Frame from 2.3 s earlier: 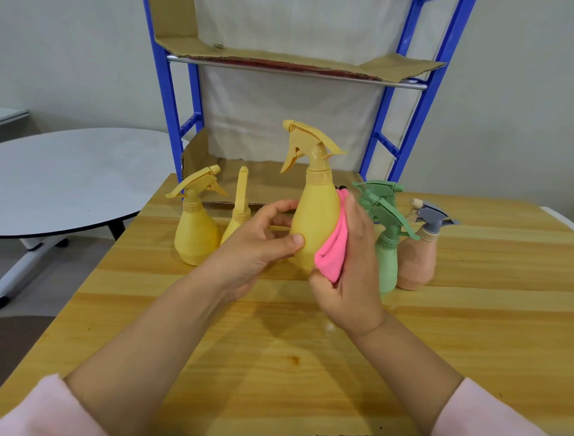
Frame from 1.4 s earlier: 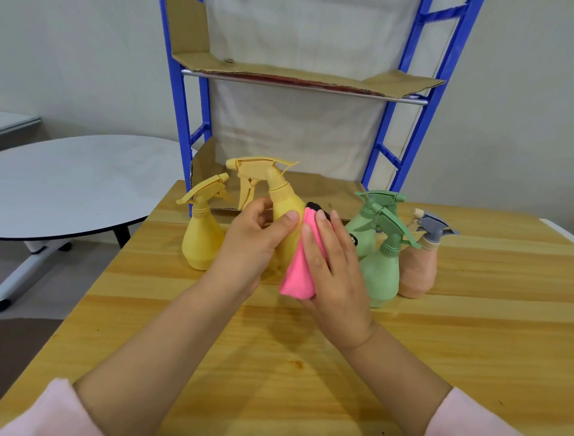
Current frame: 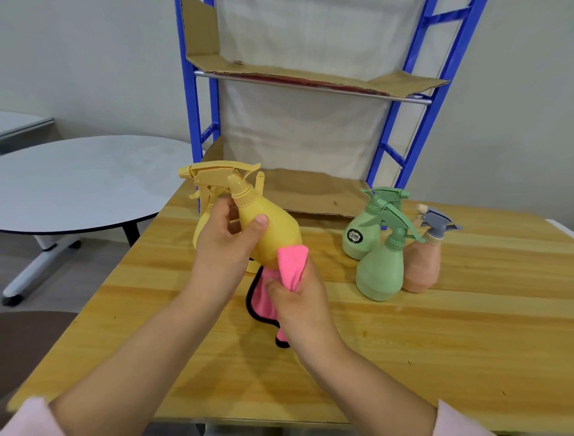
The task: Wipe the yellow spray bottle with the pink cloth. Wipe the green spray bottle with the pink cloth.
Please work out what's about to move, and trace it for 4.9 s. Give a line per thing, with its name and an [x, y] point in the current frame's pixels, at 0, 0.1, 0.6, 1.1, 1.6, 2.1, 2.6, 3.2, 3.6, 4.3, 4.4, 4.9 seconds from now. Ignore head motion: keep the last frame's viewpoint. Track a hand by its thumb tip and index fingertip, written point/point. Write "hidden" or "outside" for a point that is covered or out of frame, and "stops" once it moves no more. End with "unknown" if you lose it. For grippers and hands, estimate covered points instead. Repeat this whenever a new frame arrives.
yellow spray bottle: [266, 225] [263, 229] [213, 264] stops
pink cloth: [276, 286] [275, 291] [269, 294] [294, 292] [372, 295] [432, 293] [422, 262] [354, 271] [354, 266] [383, 260] [387, 260] [370, 259]
green spray bottle: [383, 263] [383, 263] [383, 263] [383, 263] [383, 263] [389, 263] [360, 269] [344, 237] [352, 234] [360, 242] [362, 241] [357, 236]
left hand: [264, 215]/[254, 194] [263, 216]/[248, 194] [218, 255]/[212, 232] [220, 263]/[182, 239] [352, 259]/[350, 240] [403, 257]/[395, 246] [369, 252]/[368, 246] [356, 235]/[360, 232] [372, 227]/[364, 225] [340, 249]/[355, 238] [344, 249]/[355, 240] [361, 253]/[356, 229]
right hand: [269, 276]/[269, 254] [271, 281]/[269, 263] [280, 297]/[265, 291] [306, 298]/[289, 285] [386, 302]/[362, 276] [441, 296]/[418, 271] [438, 280]/[423, 245] [359, 265]/[368, 231] [329, 284]/[374, 228] [339, 279]/[384, 223] [343, 278]/[384, 223] [333, 282]/[376, 220]

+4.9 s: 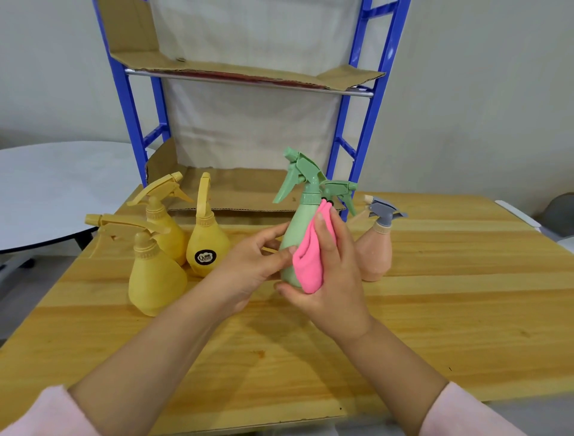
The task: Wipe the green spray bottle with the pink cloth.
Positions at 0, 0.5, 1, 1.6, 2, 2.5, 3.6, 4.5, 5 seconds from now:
pink cloth: [311, 253] [325, 249] [314, 251] [310, 249] [321, 246] [300, 245] [321, 235] [302, 252] [309, 266]
green spray bottle: [300, 230] [302, 235] [300, 229] [299, 225] [301, 229] [290, 223] [297, 221] [281, 200] [269, 231]
left hand: [303, 247]/[300, 224] [289, 248]/[299, 220] [301, 249]/[302, 217] [296, 255]/[291, 215] [280, 239]/[293, 224] [303, 258]/[290, 210] [299, 215]/[301, 206] [283, 192]/[270, 184] [282, 235]/[264, 212]
right hand: [277, 279]/[315, 213] [286, 272]/[324, 209] [277, 270]/[322, 207] [290, 266]/[322, 206] [276, 267]/[321, 205] [282, 267]/[312, 203] [288, 259]/[319, 204] [301, 263]/[299, 224] [322, 286]/[305, 247]

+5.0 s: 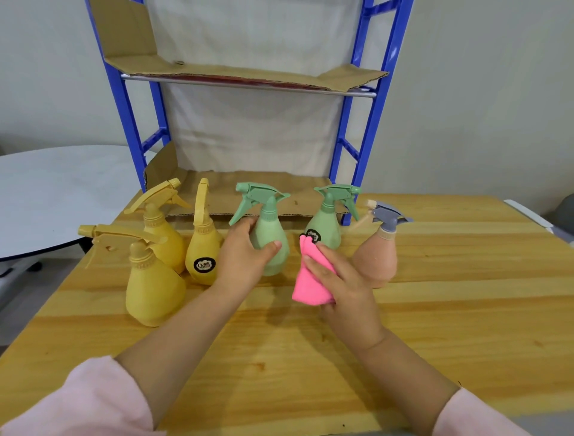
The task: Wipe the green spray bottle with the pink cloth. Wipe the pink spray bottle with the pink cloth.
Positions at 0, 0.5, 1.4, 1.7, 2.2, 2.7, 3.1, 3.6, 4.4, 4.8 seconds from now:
pink cloth: [310, 274] [317, 282] [405, 291] [420, 288] [392, 281] [382, 282] [386, 280] [380, 260] [377, 265] [379, 261]
pink spray bottle: [378, 253] [378, 253] [383, 256] [376, 260] [334, 275] [323, 272] [334, 272] [352, 244] stops
left hand: [282, 242]/[264, 219] [272, 245]/[257, 218] [383, 217]/[381, 200] [372, 219]/[375, 211] [327, 233]/[318, 209] [333, 312]/[314, 260] [343, 314]/[330, 270] [368, 281]/[351, 246] [351, 266]/[344, 242] [338, 258]/[348, 255]
right hand: [324, 295]/[306, 255] [333, 294]/[312, 261] [412, 308]/[401, 270] [425, 308]/[418, 268] [398, 300]/[389, 263] [383, 299]/[380, 263] [388, 297]/[383, 260] [378, 281]/[385, 227] [371, 270]/[387, 231] [376, 265]/[387, 226]

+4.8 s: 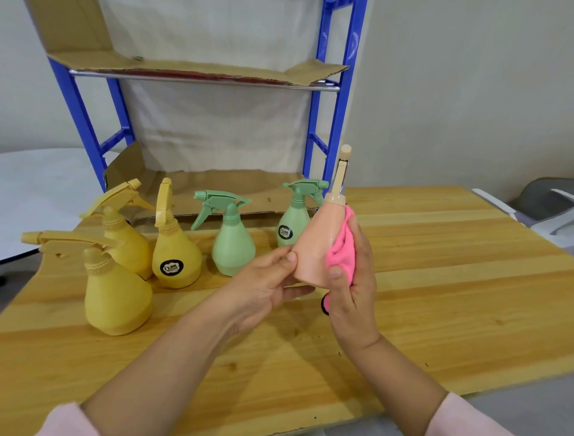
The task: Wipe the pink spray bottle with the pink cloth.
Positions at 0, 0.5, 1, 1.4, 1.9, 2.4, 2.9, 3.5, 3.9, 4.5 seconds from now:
pink cloth: [342, 252] [321, 249] [316, 248] [323, 246] [320, 242] [321, 243] [323, 248] [312, 252] [304, 252] [324, 242]
pink spray bottle: [319, 239] [308, 230] [302, 230] [305, 231] [303, 229] [305, 230] [306, 235] [300, 234] [295, 232] [308, 228]
left hand: [302, 251]/[315, 248] [296, 249]/[303, 234] [303, 256]/[302, 237] [295, 246]/[307, 229] [304, 253]/[305, 228] [305, 259]/[303, 228] [312, 255]/[311, 226] [314, 259]/[311, 218] [304, 255]/[302, 219] [301, 248]/[306, 219]
right hand: [337, 255]/[350, 218] [306, 258]/[328, 213] [304, 259]/[316, 216] [315, 256]/[337, 210] [316, 253]/[334, 206] [318, 251]/[322, 208] [326, 256]/[326, 214] [308, 260]/[311, 216] [303, 259]/[301, 216] [323, 249]/[328, 204]

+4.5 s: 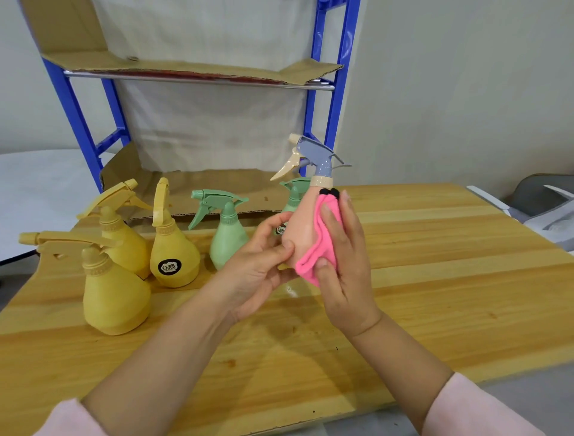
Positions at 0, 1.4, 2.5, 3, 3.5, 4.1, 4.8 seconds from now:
pink cloth: [321, 239] [310, 248] [314, 244] [318, 242] [303, 256] [296, 269] [342, 256]
pink spray bottle: [305, 226] [308, 225] [304, 223] [293, 227] [255, 266] [219, 279] [217, 280]
left hand: [298, 245]/[303, 217] [302, 246]/[309, 229] [307, 252]/[308, 234] [305, 257]/[297, 225] [259, 307]/[247, 254] [226, 319]/[207, 262] [320, 257]/[323, 229]
right hand: [320, 246]/[325, 201] [297, 263]/[297, 220] [297, 266]/[301, 223] [323, 244]/[320, 207] [300, 262]/[301, 234] [294, 275]/[296, 247] [339, 261]/[342, 239]

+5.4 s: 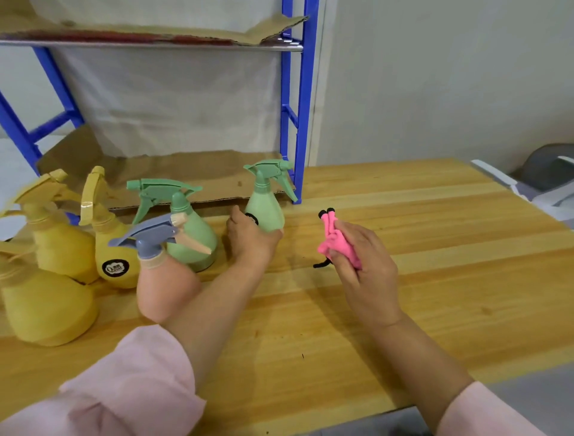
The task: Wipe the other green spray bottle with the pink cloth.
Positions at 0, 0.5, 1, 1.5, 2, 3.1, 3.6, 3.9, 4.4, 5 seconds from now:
pink cloth: [335, 242] [338, 239] [309, 238] [295, 269] [295, 258] [290, 257] [292, 238] [290, 230] [283, 249] [289, 248]
green spray bottle: [265, 209] [292, 216] [289, 225] [286, 218] [281, 220] [288, 215] [273, 224] [269, 224] [272, 227] [283, 210]
left hand: [282, 230]/[237, 207] [303, 240]/[285, 219] [307, 256]/[303, 232] [296, 252]/[296, 224] [293, 275]/[278, 210] [284, 265]/[296, 231] [277, 254]/[275, 211] [251, 243]/[266, 210] [268, 255]/[284, 231] [266, 246]/[282, 223]
right hand: [331, 245]/[338, 223] [333, 243]/[340, 220] [315, 234]/[311, 192] [295, 285]/[314, 219] [296, 270]/[301, 218] [285, 273]/[280, 219] [298, 232]/[298, 185] [287, 229]/[290, 180] [282, 252]/[284, 200] [256, 272]/[275, 219]

